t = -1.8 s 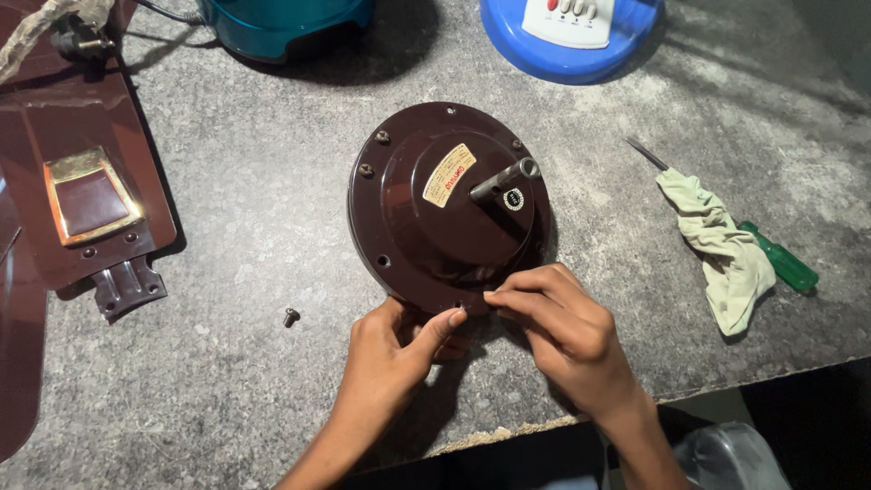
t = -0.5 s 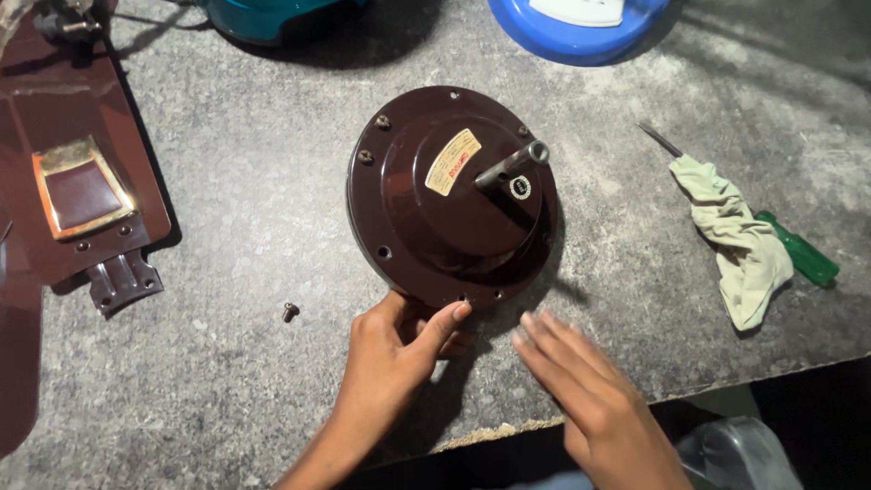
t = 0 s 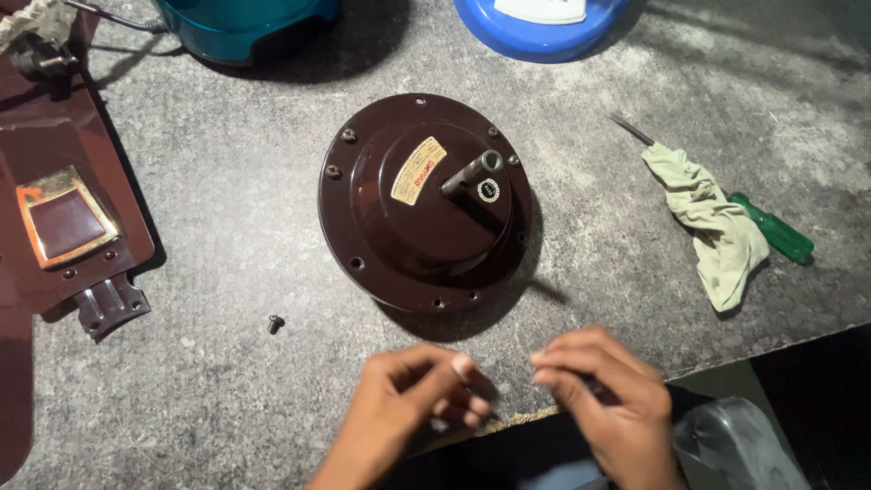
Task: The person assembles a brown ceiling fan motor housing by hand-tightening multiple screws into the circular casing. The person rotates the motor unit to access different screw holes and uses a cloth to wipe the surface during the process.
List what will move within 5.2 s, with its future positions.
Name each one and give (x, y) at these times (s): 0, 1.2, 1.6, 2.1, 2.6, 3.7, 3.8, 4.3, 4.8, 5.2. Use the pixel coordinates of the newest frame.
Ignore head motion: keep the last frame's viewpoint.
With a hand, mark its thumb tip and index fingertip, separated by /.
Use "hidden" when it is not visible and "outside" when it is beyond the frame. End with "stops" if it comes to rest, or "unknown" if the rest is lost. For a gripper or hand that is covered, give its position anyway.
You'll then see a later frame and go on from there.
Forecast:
pale green cloth: (712, 226) (432, 339) (470, 355) (473, 350) (477, 374) (627, 253) stops
small metal screw: hidden hidden hidden hidden hidden hidden (443, 421) (483, 302) (475, 303) (464, 311)
left hand: (461, 361)/(476, 368) (445, 367)/(445, 348) (462, 369)/(456, 346) (452, 389)/(463, 361) (464, 384)/(457, 364) (443, 384)/(443, 347) (448, 394)/(442, 347) (413, 331)/(400, 344) (416, 333)/(407, 340) (416, 335)/(409, 337)
right hand: (534, 378)/(540, 360) (464, 375)/(454, 345) (475, 366)/(480, 340) (494, 384)/(475, 374) (485, 374)/(468, 366) (490, 401)/(484, 361) (460, 426)/(451, 392) (493, 315)/(491, 285) (485, 316)/(482, 287) (479, 321)/(470, 298)

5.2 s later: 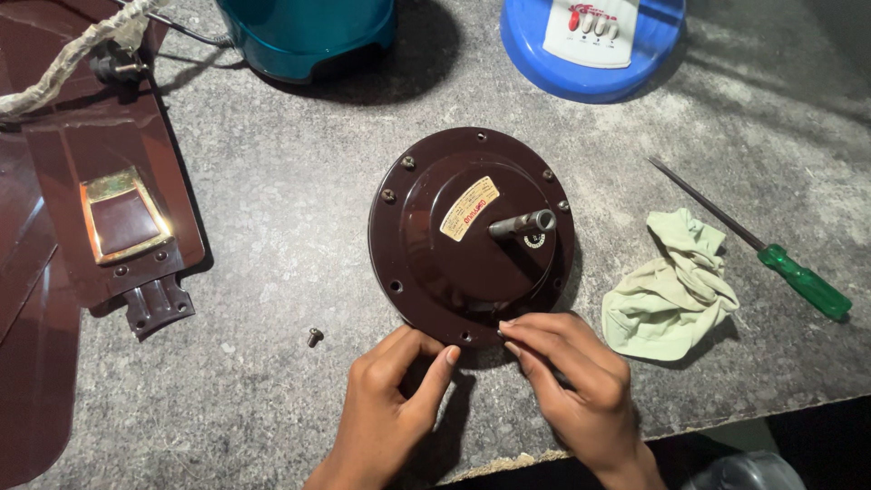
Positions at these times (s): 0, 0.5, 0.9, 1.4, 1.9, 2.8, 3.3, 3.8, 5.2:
left hand: (452, 356)/(444, 358) (462, 377)/(465, 357) stops
right hand: (516, 348)/(509, 324) (513, 350)/(500, 323) (507, 350)/(500, 321) (503, 352)/(501, 326) (507, 344)/(506, 321) (498, 353)/(507, 326) (490, 356)/(518, 317) (499, 351)/(517, 316) (511, 349)/(503, 324)

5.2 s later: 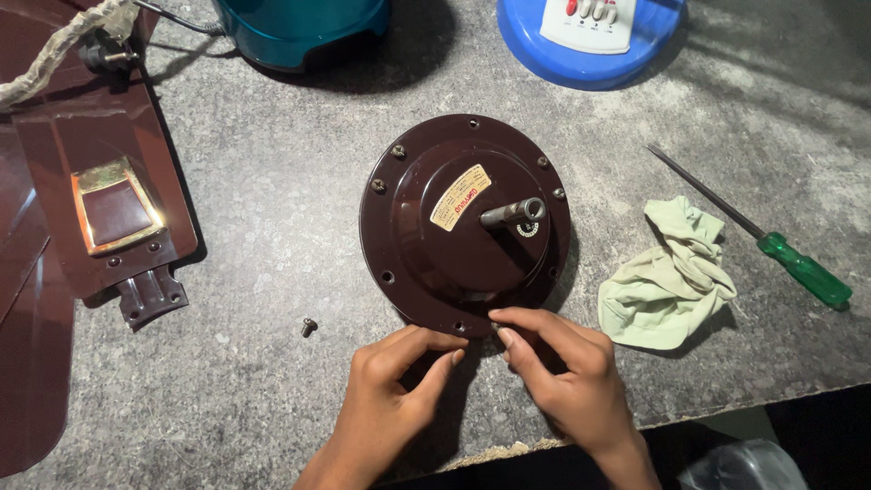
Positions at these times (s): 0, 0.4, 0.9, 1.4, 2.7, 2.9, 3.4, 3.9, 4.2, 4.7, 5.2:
right hand: (507, 339)/(500, 314) (527, 332)/(528, 338) (536, 325)/(540, 352) (547, 324)/(548, 359) (538, 322)/(541, 342) (506, 335)/(499, 314) (507, 339)/(508, 325) (504, 338)/(506, 323) (505, 341)/(506, 321) (500, 342)/(496, 321) (501, 334)/(503, 336)

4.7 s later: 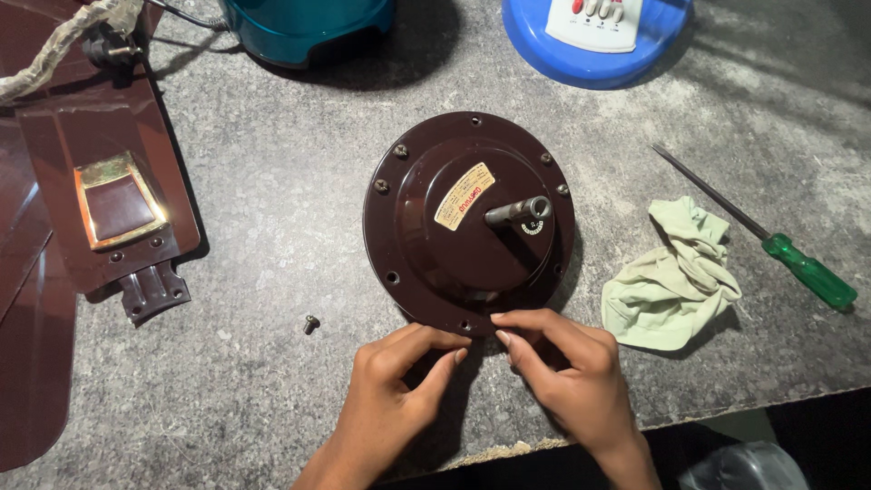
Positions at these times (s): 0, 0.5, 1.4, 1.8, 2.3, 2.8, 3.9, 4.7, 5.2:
brown ceiling fan motor housing: (468, 223) (469, 225) (467, 225) (467, 228) (473, 222) (473, 222) (464, 215) (480, 206) (477, 223)
small metal screw: (310, 324) (310, 324) (310, 324) (310, 324) (388, 362) (478, 407) (482, 373) stops
left hand: (457, 358)/(463, 344) (457, 359)/(463, 345) (457, 360)/(460, 344) (456, 361)/(462, 342) (324, 320)/(321, 302) (464, 417)/(457, 352) (427, 363)/(356, 260) (444, 377)/(383, 267) (433, 365)/(369, 257)
right hand: (503, 339)/(499, 319) (504, 331)/(507, 334) (494, 330)/(500, 327) (492, 328)/(499, 329) (547, 317)/(527, 327) (480, 436)/(477, 392) (474, 385)/(474, 367) stops

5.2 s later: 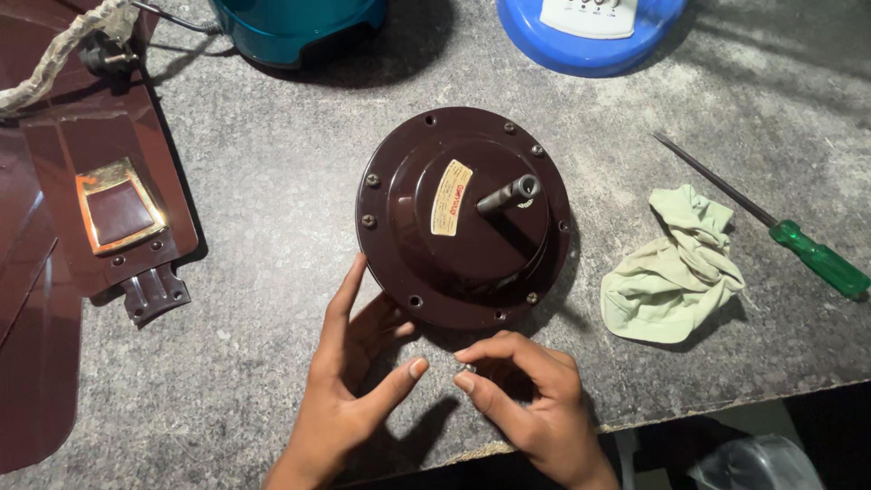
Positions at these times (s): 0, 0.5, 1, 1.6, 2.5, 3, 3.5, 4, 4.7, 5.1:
small metal screw: (468, 369) (542, 328) (545, 330) (539, 276) (516, 286) stops
left hand: (423, 361)/(359, 255) (436, 372)/(380, 258) (429, 333)/(362, 232) (441, 360)/(420, 265) (488, 294)/(511, 306) (489, 298)/(510, 313) stops
right hand: (462, 381)/(462, 360) (549, 340)/(546, 319) (555, 338)/(549, 315) (548, 291)/(550, 265) (527, 292)/(523, 269) (521, 299)/(523, 277) (521, 293)/(520, 271) (524, 291)/(515, 267) (512, 296)/(528, 283) (514, 296)/(525, 266)

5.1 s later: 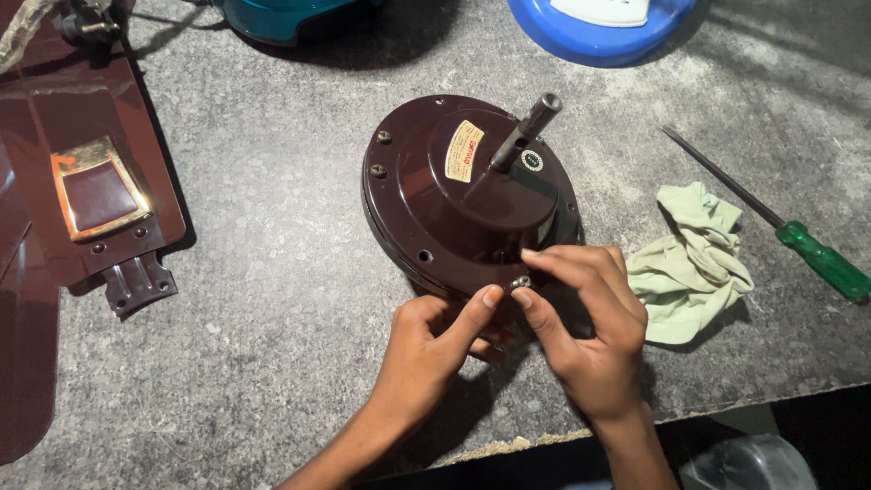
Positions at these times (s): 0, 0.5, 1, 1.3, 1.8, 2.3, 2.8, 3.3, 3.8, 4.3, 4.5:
small metal screw: (520, 283) (519, 282) (520, 282) (522, 279) (523, 275) (529, 277) (536, 279) (563, 286) hidden hidden hidden
right hand: (518, 291)/(531, 260) (517, 287)/(522, 265) (502, 293)/(531, 270) (525, 288)/(530, 263) (511, 285)/(538, 273) (540, 277)/(535, 256) (559, 272)/(562, 259) (577, 271)/(573, 256) (588, 403)/(561, 380) (606, 390)/(574, 372) (603, 389)/(569, 372)

